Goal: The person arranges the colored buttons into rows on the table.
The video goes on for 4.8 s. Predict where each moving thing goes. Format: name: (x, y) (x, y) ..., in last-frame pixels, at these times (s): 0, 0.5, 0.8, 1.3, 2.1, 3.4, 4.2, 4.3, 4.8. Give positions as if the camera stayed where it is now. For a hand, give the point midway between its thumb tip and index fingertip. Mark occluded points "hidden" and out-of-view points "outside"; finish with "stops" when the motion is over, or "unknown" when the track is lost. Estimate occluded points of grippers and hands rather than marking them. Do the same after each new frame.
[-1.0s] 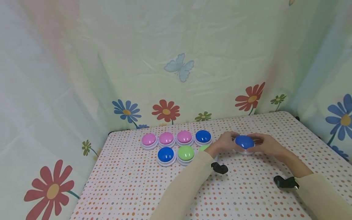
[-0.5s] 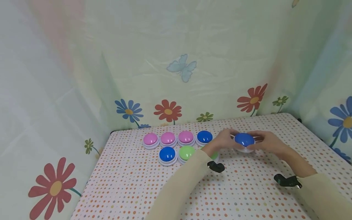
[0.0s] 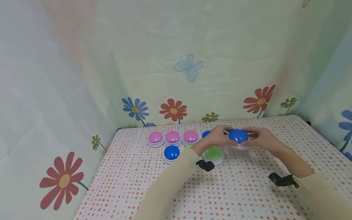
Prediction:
blue dome button with white base: (238, 137) (220, 137) (208, 138) (193, 139) (172, 143) (152, 152) stops
left hand: (244, 137) (225, 136) (213, 136) (199, 137) (178, 141) (157, 150) stops
right hand: (248, 136) (229, 136) (218, 135) (202, 137) (180, 141) (161, 148) stops

